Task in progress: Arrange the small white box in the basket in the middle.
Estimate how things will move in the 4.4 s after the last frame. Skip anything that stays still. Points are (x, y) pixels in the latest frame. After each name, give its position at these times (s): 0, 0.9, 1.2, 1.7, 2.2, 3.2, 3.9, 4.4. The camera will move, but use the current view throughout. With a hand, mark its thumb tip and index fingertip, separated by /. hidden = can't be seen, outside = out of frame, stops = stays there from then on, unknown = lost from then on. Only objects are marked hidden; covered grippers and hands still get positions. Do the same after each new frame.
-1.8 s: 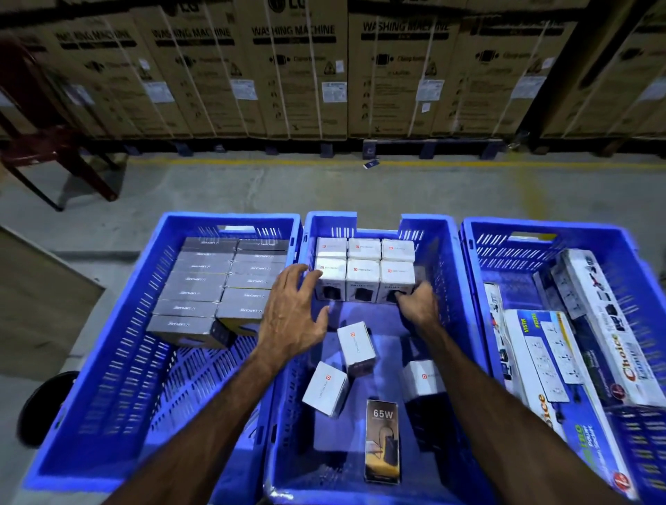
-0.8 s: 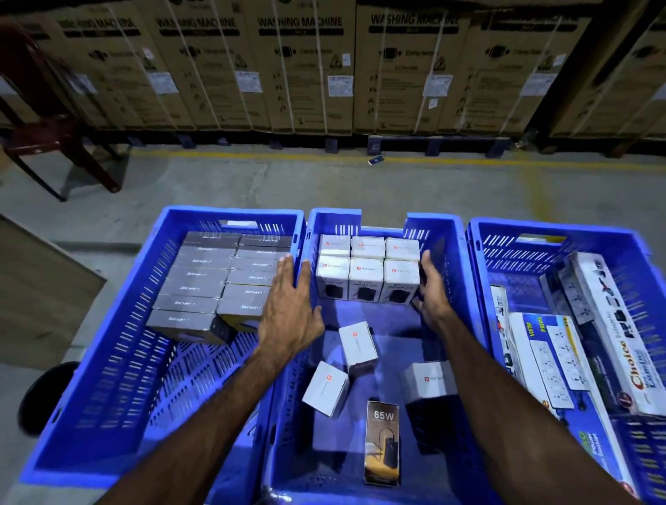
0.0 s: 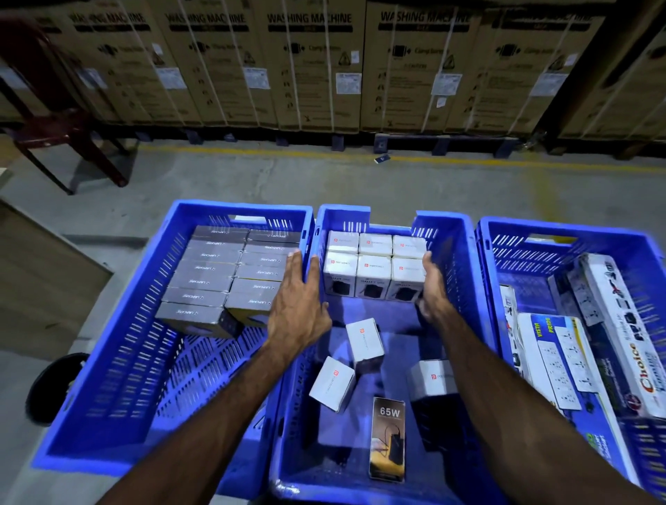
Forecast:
small white box: (365, 344) (351, 346) (367, 342) (369, 305) (351, 308) (326, 296) (307, 304) (307, 304)
small white box: (334, 384) (334, 384) (334, 384) (334, 384) (334, 384) (334, 384) (329, 383) (340, 362)
left hand: (327, 302)/(310, 252) (325, 301)/(310, 254) (324, 298)/(314, 257) (359, 305)/(361, 286) (353, 322)/(340, 294) (302, 327)/(311, 296) (305, 323)/(311, 298) (308, 324)/(308, 300)
right hand: (425, 254)/(411, 263) (347, 367)/(353, 317) (368, 360)/(372, 310) (403, 308)/(387, 266) (373, 295)/(366, 266) (354, 309)/(350, 294) (329, 408)/(334, 342) (338, 380)/(348, 328)

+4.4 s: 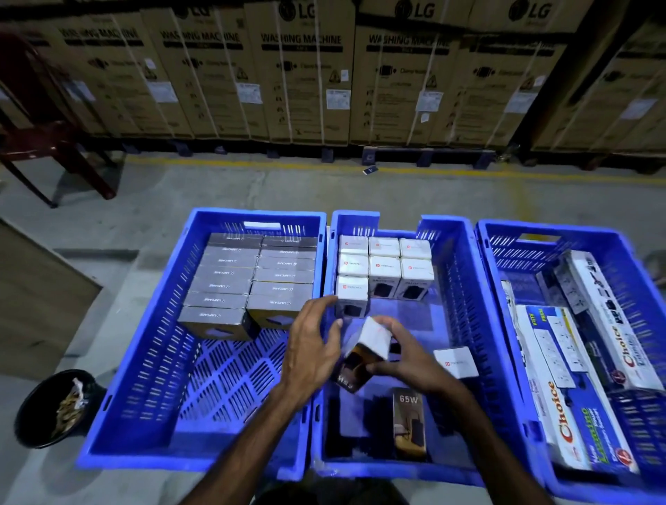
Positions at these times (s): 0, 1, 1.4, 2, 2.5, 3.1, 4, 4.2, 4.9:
small white box: (363, 354) (382, 319) (374, 322) (395, 332) (389, 295) (386, 299) stops
small white box: (456, 364) (456, 364) (456, 364) (456, 364) (456, 364) (440, 359) (418, 351) (407, 335) (380, 325)
left hand: (337, 318)/(336, 296) (368, 315)/(365, 294) (376, 324)/(368, 293) (385, 351)/(373, 304) (367, 330)/(363, 321) (368, 336)/(367, 330) (383, 349)/(379, 327) (399, 363)/(380, 308) (369, 335)/(386, 346)
right hand: (366, 368)/(369, 322) (395, 312)/(384, 327) (383, 324)/(360, 342) (401, 341)/(405, 315) (399, 306)/(403, 276) (401, 316)/(402, 301) (423, 342)/(430, 312) (421, 302)/(429, 318) (409, 295)/(402, 281)

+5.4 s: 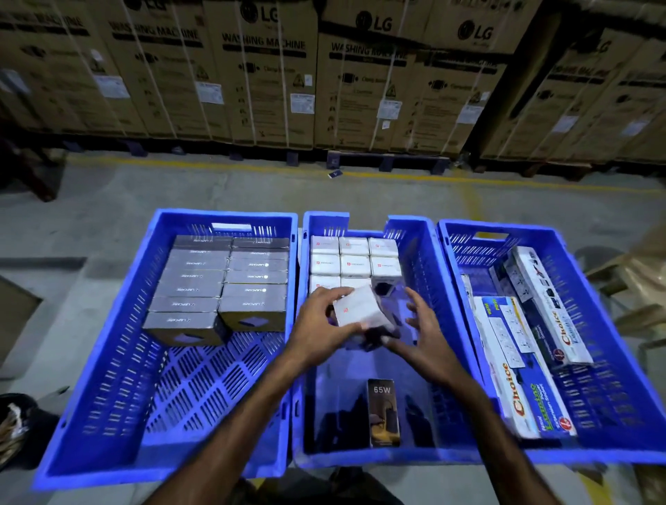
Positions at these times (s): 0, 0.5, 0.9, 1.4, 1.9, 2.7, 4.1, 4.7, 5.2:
small white box: (365, 315) (396, 313) (389, 294) stops
small white box: (383, 412) (383, 412) (383, 412) (383, 412) (383, 412) (383, 412) (386, 414) (375, 348) (372, 323)
left hand: (367, 325)/(356, 292) (364, 328)/(363, 300) (349, 327)/(349, 318) (351, 329)/(347, 323) (348, 329)/(347, 327) (348, 330)/(346, 328) (350, 333)/(349, 332) (349, 361)/(364, 316) (362, 348)/(350, 311)
right hand: (378, 338)/(403, 290) (397, 331)/(409, 305) (402, 303)/(404, 284) (386, 317)/(396, 323) (362, 329)/(353, 313) (357, 337)/(356, 328) (365, 394)/(382, 383) (390, 331)/(378, 347) (391, 325)/(384, 307)

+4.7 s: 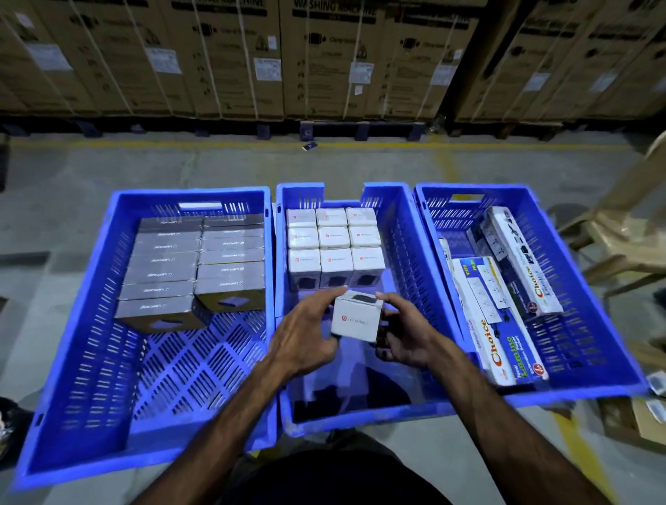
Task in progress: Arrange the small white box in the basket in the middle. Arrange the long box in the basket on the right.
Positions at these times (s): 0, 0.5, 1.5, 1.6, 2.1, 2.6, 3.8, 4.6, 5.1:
small white box: (357, 317) (353, 292) (318, 292) (313, 287) (309, 287) stops
left hand: (333, 331)/(345, 286) (344, 318)/(330, 282) (296, 310)/(304, 274) (289, 305)/(296, 272) (292, 285)/(293, 262) (293, 288)/(294, 268) (337, 336)/(335, 311) (485, 346)/(483, 328) (491, 321)/(491, 309)
right hand: (372, 298)/(361, 315) (371, 292)/(365, 276) (326, 308)/(327, 277) (323, 303)/(324, 271) (331, 316)/(327, 309) (355, 325)/(352, 321) (382, 334)/(377, 326) (532, 341)/(530, 339) (516, 360)/(536, 371)

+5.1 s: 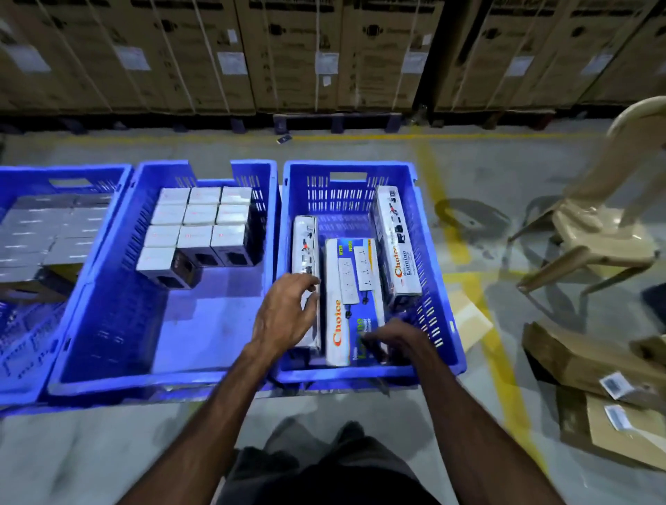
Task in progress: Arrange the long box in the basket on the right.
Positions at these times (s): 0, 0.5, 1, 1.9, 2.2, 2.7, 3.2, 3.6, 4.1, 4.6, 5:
long Choice extension board box: (353, 300) (351, 292) (336, 293) (376, 227) (356, 229) (344, 226) (342, 223) (352, 223) (349, 223) (369, 229) (372, 235)
left hand: (312, 296)/(315, 284) (319, 298)/(320, 287) (306, 303)/(321, 293) (327, 260)/(316, 249) (353, 264)/(341, 241) (365, 279)/(330, 246) (320, 276)/(301, 243) (307, 264)/(296, 225) (359, 258)/(317, 241) (394, 264)/(356, 256) (405, 265)/(360, 252)
right hand: (363, 340)/(375, 351) (355, 325)/(380, 318) (324, 334)/(355, 307) (395, 245)/(387, 244) (381, 262)/(348, 263) (371, 268)/(339, 272) (362, 269)/(356, 255) (371, 243)/(373, 231) (416, 251)/(419, 241) (427, 270)/(421, 261) (441, 280)/(433, 254)

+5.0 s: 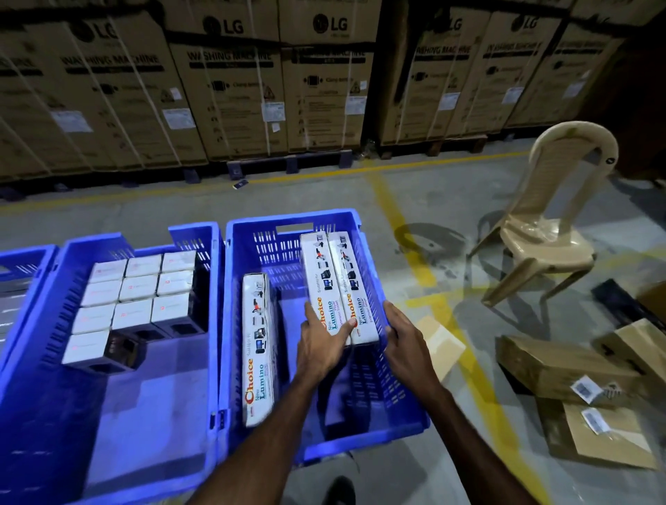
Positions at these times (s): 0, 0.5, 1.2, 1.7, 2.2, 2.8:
long Choice extension board box: (258, 348) (258, 348) (264, 338) (277, 339) (295, 300) (294, 299)
left hand: (357, 316)/(313, 305) (318, 330)/(296, 311) (287, 361)/(264, 323) (284, 346)/(255, 300) (307, 297)/(279, 282) (323, 374)/(295, 324)
right hand: (394, 327)/(382, 301) (393, 331)/(388, 306) (379, 339)/(382, 317) (377, 337)/(379, 315) (380, 345)/(385, 311) (384, 348)/(386, 312)

